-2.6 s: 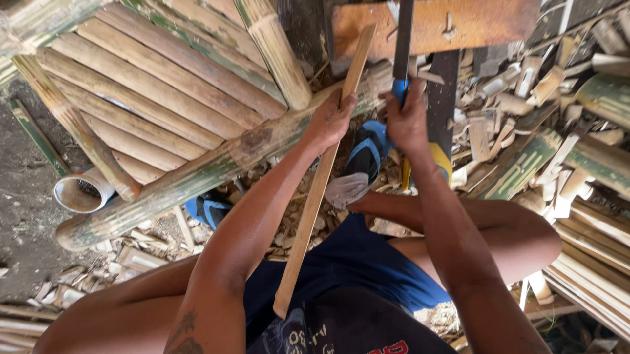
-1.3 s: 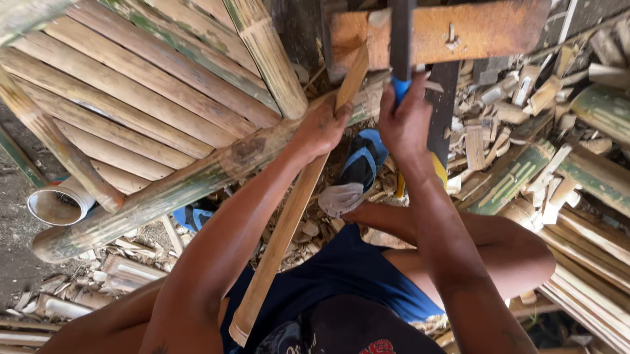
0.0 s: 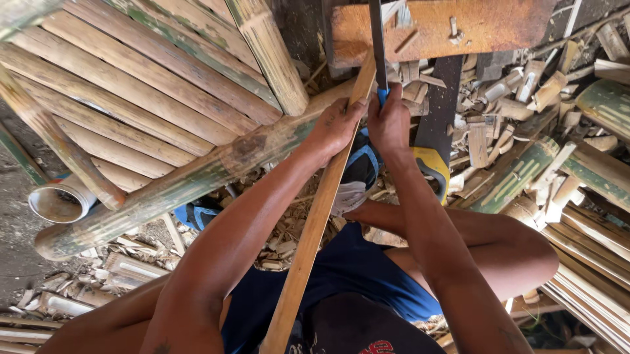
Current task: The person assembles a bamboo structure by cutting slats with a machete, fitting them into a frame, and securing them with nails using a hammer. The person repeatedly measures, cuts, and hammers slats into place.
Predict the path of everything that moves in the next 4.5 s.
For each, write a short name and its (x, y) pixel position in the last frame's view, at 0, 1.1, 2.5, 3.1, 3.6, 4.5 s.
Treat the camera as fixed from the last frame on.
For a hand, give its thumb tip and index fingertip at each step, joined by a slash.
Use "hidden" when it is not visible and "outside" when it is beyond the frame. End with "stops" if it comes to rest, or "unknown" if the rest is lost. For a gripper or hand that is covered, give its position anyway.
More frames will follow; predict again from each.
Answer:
bamboo slat: (320, 206) (302, 196) (198, 105) (219, 109) (236, 147) (235, 150)
blue-handled machete: (378, 44) (413, 47) (376, 36) (374, 37) (287, 69) (299, 53)
left hand: (364, 100)/(360, 109) (362, 112)/(348, 107) (318, 97)/(306, 60) (298, 64)/(278, 26) (168, 161)/(186, 169) (229, 161)/(214, 143)
right hand: (374, 95)/(387, 88) (393, 97)/(409, 91) (397, 85)/(402, 90) (384, 83)/(402, 71) (303, 116)/(312, 104) (316, 108)/(324, 89)

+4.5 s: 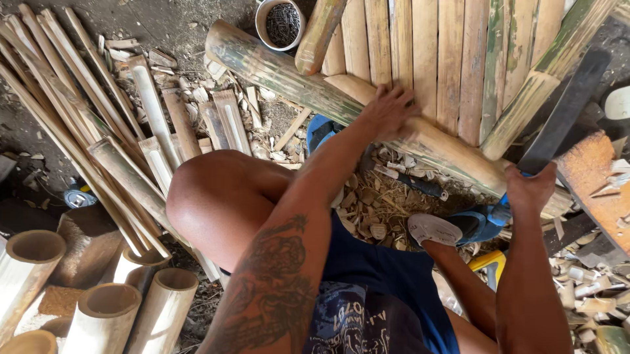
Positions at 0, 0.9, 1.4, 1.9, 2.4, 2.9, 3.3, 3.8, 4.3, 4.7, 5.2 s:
bamboo slat: (418, 131) (423, 118) (442, 121) (438, 121) (439, 121) (505, 150) (511, 151) (544, 194) (570, 211) (526, 206) (544, 135)
blue-handled machete: (556, 128) (546, 137) (547, 142) (555, 145) (622, 187) (624, 167) (599, 156) outside outside outside outside
left hand: (413, 135)/(419, 112) (411, 121)/(412, 99) (420, 126)/(433, 100) (481, 159)/(490, 129) (485, 157)/(489, 127) (590, 181)/(581, 146) (583, 184)/(588, 145) (518, 211)/(533, 192) (548, 228)/(563, 202) (535, 218)/(538, 200) (565, 162)/(574, 140)
right hand: (511, 171)/(534, 166) (507, 154)/(536, 153) (515, 153)/(553, 151) (529, 151)/(569, 150) (560, 219)/(578, 214) (569, 212)/(603, 207) (560, 206)/(589, 201) (605, 209)/(627, 210) outside (605, 207)/(627, 210) (583, 222)/(595, 221)

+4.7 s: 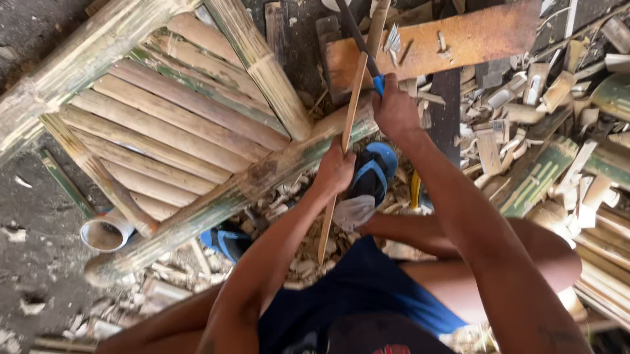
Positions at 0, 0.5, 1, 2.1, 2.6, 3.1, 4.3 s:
bamboo slat: (342, 157) (266, 136) (221, 88) (213, 89) (214, 81) (217, 75) (232, 82)
blue-handled machete: (359, 41) (376, 68) (391, 69) (354, 74) (381, 76) (371, 70) (362, 86)
left hand: (353, 159)/(344, 144) (299, 127)/(291, 109) (296, 92)/(308, 76) (308, 99)/(314, 83) (288, 88)/(305, 73) (282, 91)/(294, 75) (290, 89)/(291, 75)
right hand: (376, 105)/(387, 91) (383, 125)/(389, 114) (386, 107)/(397, 92) (372, 110)/(382, 97) (379, 109)/(387, 97) (378, 102)/(384, 91) (378, 116)/(388, 105)

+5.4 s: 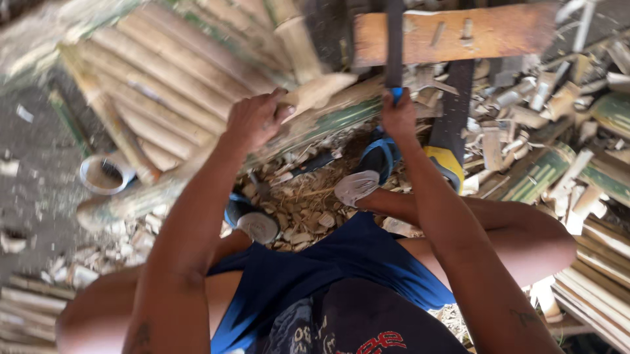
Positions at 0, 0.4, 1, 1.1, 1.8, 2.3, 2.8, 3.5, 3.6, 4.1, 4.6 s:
bamboo slat: (256, 123) (208, 136) (199, 147) (200, 149) (198, 138) stops
blue-handled machete: (395, 44) (392, 38) (364, 58) (360, 61) (333, 50) stops
claw hammer: (297, 170) (297, 170) (297, 170) (297, 170) (297, 170) (297, 170) (297, 170) (311, 158) (321, 161) (345, 97) (306, 124)
clear plastic tub of nails: hidden hidden hidden hidden hidden (416, 220) (464, 85) (216, 175) (216, 178) (264, 202) (265, 193)
left hand: (291, 112)/(283, 97) (241, 131)/(237, 107) (245, 139)/(238, 117) (242, 139)/(236, 120) (316, 100)/(320, 79) (455, 119)/(462, 100) (406, 32)/(390, 28) (189, 155)/(199, 140) (196, 157)/(206, 142) (256, 169)/(274, 159) (285, 181)/(286, 171)
right hand: (389, 91)/(402, 89) (376, 97)/(392, 91) (357, 99)/(371, 75) (363, 96)/(371, 77) (436, 94)/(433, 82) (422, 194)/(414, 183) (508, 95)/(496, 83) (291, 186)/(282, 171) (297, 177)/(289, 167) (344, 114)/(341, 93) (295, 129)/(295, 125)

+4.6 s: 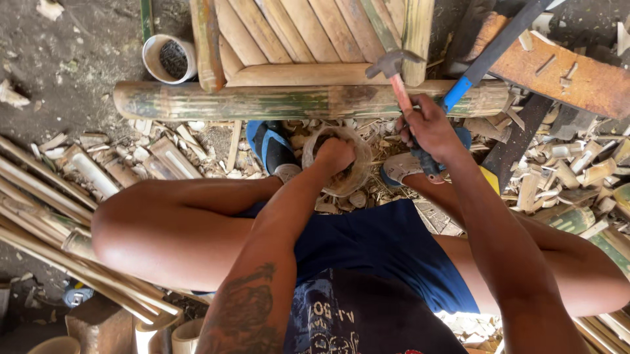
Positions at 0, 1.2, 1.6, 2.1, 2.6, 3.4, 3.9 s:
claw hammer: (407, 108) (418, 124) (422, 113) (423, 91) (406, 83) (397, 94) (424, 72)
left hand: (340, 156)/(343, 146) (330, 155)/(345, 142) (357, 87)/(358, 80) (364, 82)/(363, 75) (364, 83)/(362, 74) (364, 83)/(362, 58) (356, 86)/(365, 54)
right hand: (406, 108)/(403, 105) (415, 127)/(413, 120) (420, 116)/(420, 101) (422, 103)/(422, 64) (398, 97)/(400, 57) (394, 110)/(394, 66) (405, 95)/(408, 55)

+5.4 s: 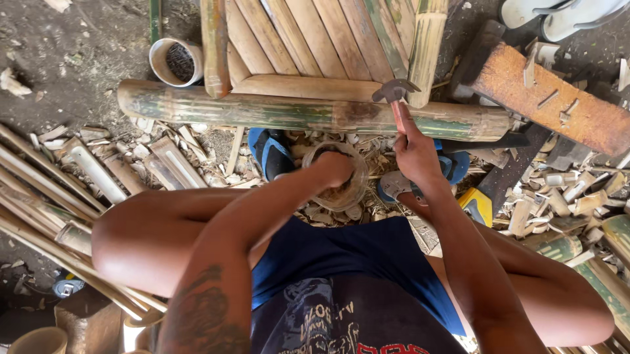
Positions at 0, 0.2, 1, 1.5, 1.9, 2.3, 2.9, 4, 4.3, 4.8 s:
claw hammer: (404, 126) (399, 127) (325, 100) (297, 80) (286, 82) (287, 78) (288, 86) (288, 101) (336, 100) (380, 98)
left hand: (340, 178)/(342, 172) (329, 168)/(331, 164) (258, 84)/(253, 77) (262, 80)/(257, 74) (261, 80)/(258, 75) (254, 78)/(256, 69) (247, 80)/(255, 72) (246, 82)/(256, 72) (260, 82)/(275, 64) (306, 83)/(306, 67)
right hand: (400, 136)/(404, 100) (397, 138)/(399, 104) (327, 111)/(319, 79) (298, 96)/(285, 62) (291, 101)/(273, 65) (291, 92)/(275, 53) (295, 98)/(276, 66) (297, 111)/(278, 79) (337, 109)/(332, 84) (384, 95)/(383, 77)

